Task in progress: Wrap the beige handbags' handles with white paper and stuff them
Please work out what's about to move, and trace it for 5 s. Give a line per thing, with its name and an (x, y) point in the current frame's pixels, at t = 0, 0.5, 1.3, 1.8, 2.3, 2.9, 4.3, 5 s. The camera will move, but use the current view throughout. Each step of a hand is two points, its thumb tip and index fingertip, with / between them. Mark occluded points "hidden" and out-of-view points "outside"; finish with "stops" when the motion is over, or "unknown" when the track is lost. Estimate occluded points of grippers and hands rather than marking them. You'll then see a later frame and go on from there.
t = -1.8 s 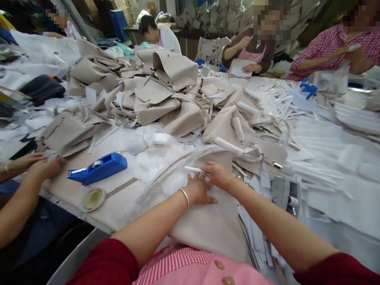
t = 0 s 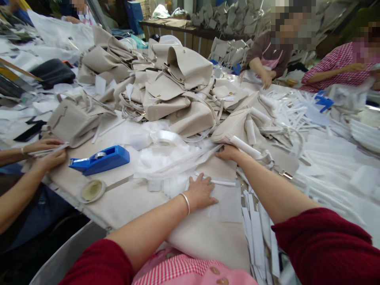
beige handbag with gold clasp: (213, 212) (213, 217) (212, 230) (212, 229) (215, 232) (219, 234) (211, 237) (213, 233)
left hand: (219, 203)/(216, 186) (219, 203)/(217, 187) (201, 208)/(196, 186) (197, 211)/(189, 190) (199, 211)/(192, 190) (201, 212)/(196, 192) (200, 205)/(195, 197) (202, 201)/(196, 197)
right hand: (216, 157)/(221, 154) (216, 177)/(210, 166) (216, 199)/(214, 191) (214, 207)/(210, 204) (217, 205)/(217, 202) (221, 206)/(219, 206) (218, 217)/(212, 209) (231, 221)/(223, 225)

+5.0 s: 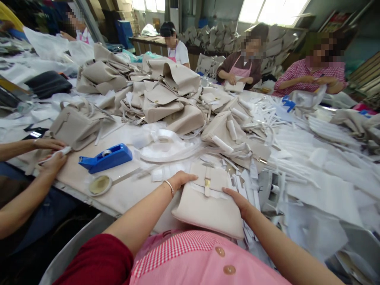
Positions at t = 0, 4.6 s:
beige handbag with gold clasp: (209, 202) (270, 117)
left hand: (199, 178)/(194, 178) (218, 129)/(212, 131)
right hand: (222, 191)/(217, 196) (287, 133)/(284, 133)

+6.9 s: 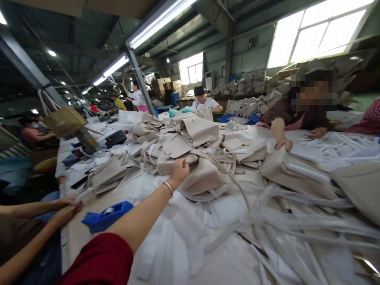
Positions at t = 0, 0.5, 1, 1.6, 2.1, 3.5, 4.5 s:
beige handbag with long straps: (175, 154) (163, 156) (122, 161) outside outside outside hidden
left hand: (188, 166)/(187, 163) (173, 159)/(176, 162) (155, 167)/(156, 171) outside outside outside/(179, 282) unknown

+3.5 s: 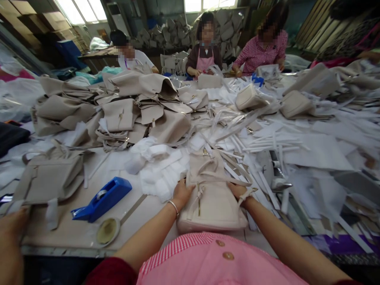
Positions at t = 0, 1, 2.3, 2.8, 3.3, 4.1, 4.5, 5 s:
beige handbag with long straps: (211, 202) (217, 216) (206, 182) (208, 190) (212, 221) (211, 227) (211, 215) (209, 218)
left hand: (195, 185)/(189, 182) (226, 193)/(226, 185) unknown
right hand: (226, 182)/(225, 184) (199, 158)/(195, 141) (191, 134)/(189, 134) (222, 116)/(220, 116) (256, 144)/(253, 144) (202, 183)/(194, 183) (212, 145)/(207, 149) (203, 150)/(199, 150)

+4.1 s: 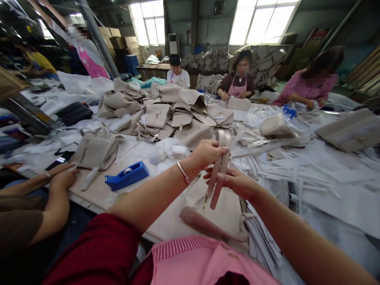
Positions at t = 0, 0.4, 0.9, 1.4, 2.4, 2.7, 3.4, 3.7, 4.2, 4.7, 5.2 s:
beige handbag with long straps: (217, 210) (217, 207) (215, 208) (209, 203) (213, 203) (213, 198) (212, 197) (213, 199) (215, 202) (213, 205) (213, 206)
left hand: (231, 148)/(228, 151) (217, 171)/(221, 179) (217, 176)/(219, 182) (197, 203)/(197, 209) (152, 186)/(150, 190) (178, 173)/(174, 178) (178, 171)/(175, 170) (176, 173)/(174, 173) (175, 174)/(174, 178) (170, 175)/(167, 182) (171, 178)/(169, 177)
right hand: (218, 174)/(210, 176) (231, 152)/(226, 154) (222, 154)/(219, 154) (202, 185)/(201, 184) (223, 174)/(221, 175) (224, 176)/(222, 177) (222, 175)/(220, 176) (223, 177)/(221, 178) (229, 183)/(226, 183) (223, 184)/(221, 184) (222, 184)/(219, 184)

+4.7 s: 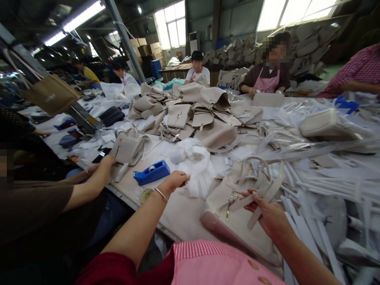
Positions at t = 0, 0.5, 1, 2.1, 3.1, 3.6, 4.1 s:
beige handbag with long straps: (239, 214) (239, 216) (238, 214) (238, 211) (237, 213) (236, 211) (249, 212)
translucent white wrapping strip: hidden hidden hidden hidden (192, 185) (199, 174) (209, 175)
left hand: (192, 176)/(188, 182) (192, 179)/(190, 178) (188, 182)/(189, 178) (184, 176)/(185, 178) (184, 178)/(186, 179) (192, 180)/(192, 179) (230, 206)/(226, 209)
right hand: (253, 193)/(249, 191) (252, 193)/(247, 192) (249, 193)/(246, 193) (247, 191)/(244, 191) (247, 192)/(245, 192) (246, 190)/(242, 190) (231, 193)/(226, 195)

